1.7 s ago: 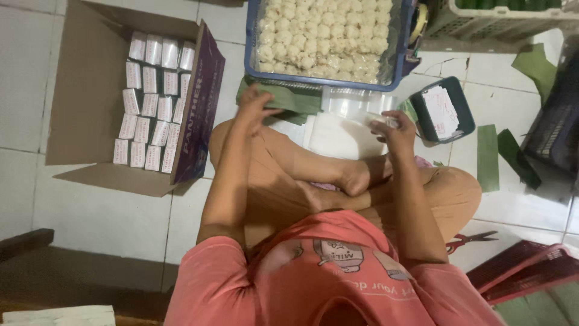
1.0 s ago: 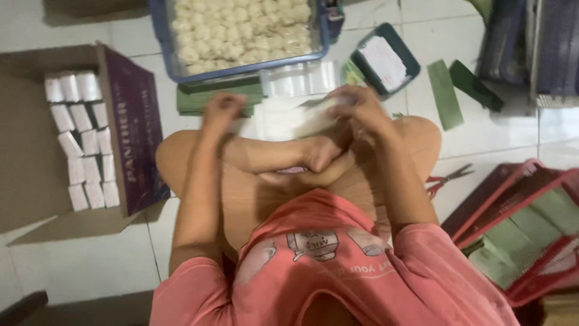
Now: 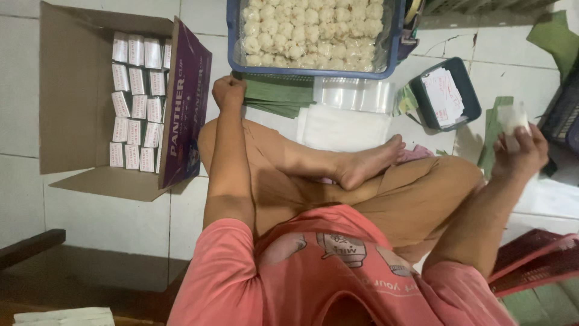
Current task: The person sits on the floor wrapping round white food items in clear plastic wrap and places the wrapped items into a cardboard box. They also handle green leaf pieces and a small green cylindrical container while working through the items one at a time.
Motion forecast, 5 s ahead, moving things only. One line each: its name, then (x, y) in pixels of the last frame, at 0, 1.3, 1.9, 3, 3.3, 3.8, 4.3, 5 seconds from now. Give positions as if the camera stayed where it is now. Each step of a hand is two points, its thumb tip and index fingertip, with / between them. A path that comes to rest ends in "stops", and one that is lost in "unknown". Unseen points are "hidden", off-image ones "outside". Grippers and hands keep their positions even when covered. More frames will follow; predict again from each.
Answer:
white food roll in clear plastic: (513, 122) (339, 109) hidden hidden hidden hidden hidden hidden
green banana leaf wrap packet: (271, 91) (348, 96) (348, 94) (361, 106) (358, 99) (352, 96) (340, 97) (340, 96)
left hand: (245, 78)/(241, 80) (319, 98)/(343, 81) (338, 104)/(335, 72) (317, 78)/(308, 81) (320, 84)/(315, 83) (311, 87)/(308, 86) (318, 90)/(320, 90) (345, 101)/(339, 79)
right hand: (520, 125)/(532, 116) (345, 112)/(352, 98) (349, 105)/(368, 82) (358, 101)/(370, 87) (356, 89)/(367, 81) (352, 84)/(364, 78) (350, 96)/(357, 88) (357, 98)/(354, 93)

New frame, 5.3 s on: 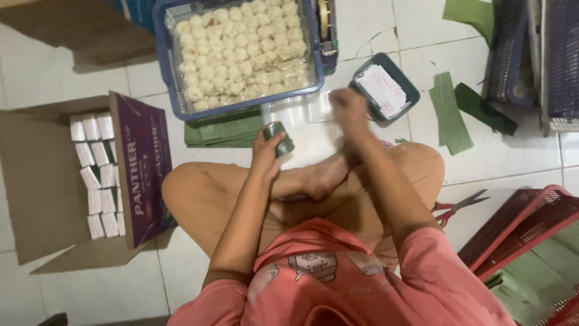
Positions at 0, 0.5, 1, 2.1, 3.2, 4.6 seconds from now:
green banana leaf wrap packet: (279, 139) (288, 136) (282, 136) (262, 150) (274, 140) (270, 140)
white paper label with red print: hidden hidden hidden hidden (340, 117) (272, 133)
left hand: (284, 134)/(278, 123) (292, 132)/(287, 118) (286, 131)/(279, 118) (263, 145)/(257, 132) (278, 137)/(272, 120) (273, 140)/(262, 119)
right hand: (334, 98)/(331, 93) (373, 91)/(382, 82) (389, 84)/(394, 73) (391, 82)/(387, 77) (343, 117)/(340, 114) (276, 158)/(274, 131)

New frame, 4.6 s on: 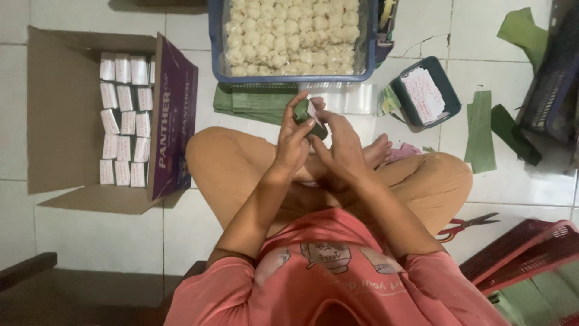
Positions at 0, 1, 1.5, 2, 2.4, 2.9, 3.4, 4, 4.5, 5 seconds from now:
green banana leaf wrap packet: (309, 119) (329, 106) (332, 101) (317, 108) (302, 111) (132, 79) (173, 98) hidden hidden hidden
white paper label with red print: (313, 112) hidden hidden hidden (303, 106) (130, 77) hidden hidden hidden hidden
purple Panther cardboard box: (116, 120) (116, 120) (116, 120) (116, 120) (116, 120) (116, 120) (128, 126) (115, 120) stops
left hand: (312, 120)/(304, 96) (324, 106)/(322, 99) (329, 112)/(324, 107) (317, 117)/(312, 111) (302, 128)/(289, 104) (149, 85)/(127, 86) (200, 104)/(186, 106) (176, 81)/(173, 83) (307, 118)/(292, 117) (294, 115)/(289, 114)
right hand: (312, 138)/(318, 110) (384, 43)/(382, 43) (380, 64)/(382, 65) (325, 119)/(339, 111) (313, 116)/(308, 95) (189, 144)/(172, 115) (205, 156)/(195, 143) (213, 165)/(196, 146) (353, 119)/(358, 118) (328, 127)/(331, 124)

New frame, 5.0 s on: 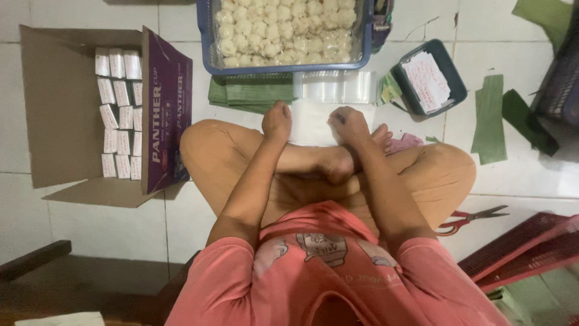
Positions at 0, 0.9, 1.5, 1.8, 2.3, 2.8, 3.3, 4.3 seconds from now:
translucent plastic wrap sheet: (318, 123) (304, 127) (253, 14) (252, 14) (276, 39) (312, 104) (302, 89) (296, 86)
round white food item: hidden hidden hidden hidden (278, 51) (317, 89) (296, 91) (296, 95)
left hand: (292, 105)/(287, 104) (293, 120)/(290, 120) (267, 46)/(270, 46) (276, 55)/(271, 45) (284, 57)/(281, 46) (296, 79)/(302, 78) (278, 86)/(287, 69) (307, 101)/(305, 71)
right hand: (326, 117)/(329, 114) (315, 124)/(315, 119) (319, 120)/(318, 114) (317, 123)/(317, 118) (323, 103)/(324, 94) (315, 100)/(325, 76) (300, 109)/(302, 94) (302, 111)/(312, 90)

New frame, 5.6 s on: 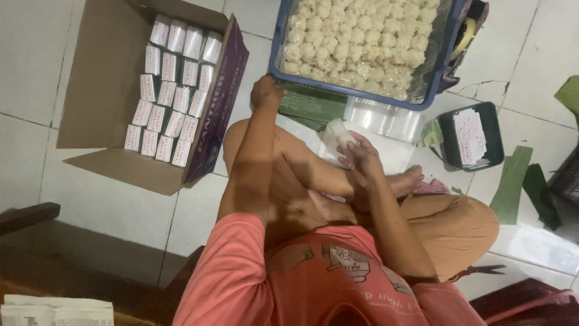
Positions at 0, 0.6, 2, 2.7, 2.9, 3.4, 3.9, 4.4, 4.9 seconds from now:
translucent plastic wrap sheet: (340, 136) (356, 125) hidden hidden hidden hidden hidden hidden hidden
round white food item: (343, 139) (359, 127) hidden hidden hidden hidden hidden hidden hidden
green banana leaf wrap packet: (308, 105) (307, 112) (386, 126) (375, 138) (381, 124) (378, 120) (387, 123) (387, 137) (354, 146)
left hand: (289, 89)/(280, 80) (304, 105)/(305, 101) (363, 135)/(370, 108) (352, 110)/(345, 109) (355, 105)/(340, 101) (341, 103)/(343, 95) (321, 110)/(318, 107) (382, 135)/(383, 117) (361, 143)/(359, 128)
right hand: (350, 143)/(349, 133) (368, 133)/(372, 117) (373, 142)/(388, 125) (374, 135)/(384, 123) (381, 119)/(387, 112) (375, 114)/(385, 103) (389, 120)/(397, 115) (396, 138)/(399, 132) (411, 135)/(412, 128)

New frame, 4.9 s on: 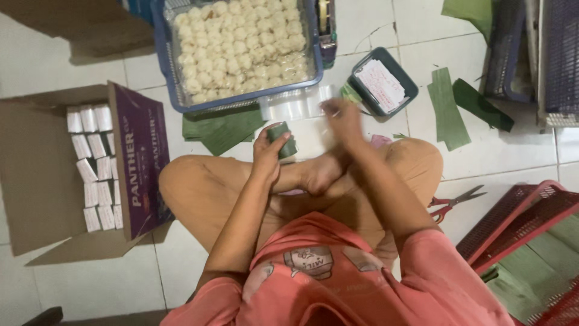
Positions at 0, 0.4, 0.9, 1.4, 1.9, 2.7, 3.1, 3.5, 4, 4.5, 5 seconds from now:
green banana leaf wrap packet: (281, 140) (293, 132) (286, 125) (268, 130) (255, 134) (285, 128) (284, 111) (276, 106) (260, 118) (194, 120) (141, 133)
white paper label with red print: hidden hidden (378, 87) (287, 117) (256, 133) hidden hidden hidden hidden (194, 118) (142, 132)
left hand: (287, 135)/(281, 124) (295, 125)/(293, 116) (292, 120)/(282, 107) (274, 130)/(260, 105) (264, 124)/(247, 108) (274, 123)/(275, 119) (278, 114)/(275, 109) (276, 119)/(274, 113) (262, 125)/(258, 119) (198, 131)/(184, 116) (155, 140)/(140, 140)
right hand: (329, 108)/(327, 102) (381, 96)/(385, 91) (381, 83)/(379, 77) (295, 117)/(295, 106) (271, 139)/(266, 116) (333, 49)/(341, 42) (330, 48)/(330, 47) (328, 69)/(330, 69) (271, 122)/(281, 108) (204, 128)/(192, 92) (171, 160)/(156, 150)

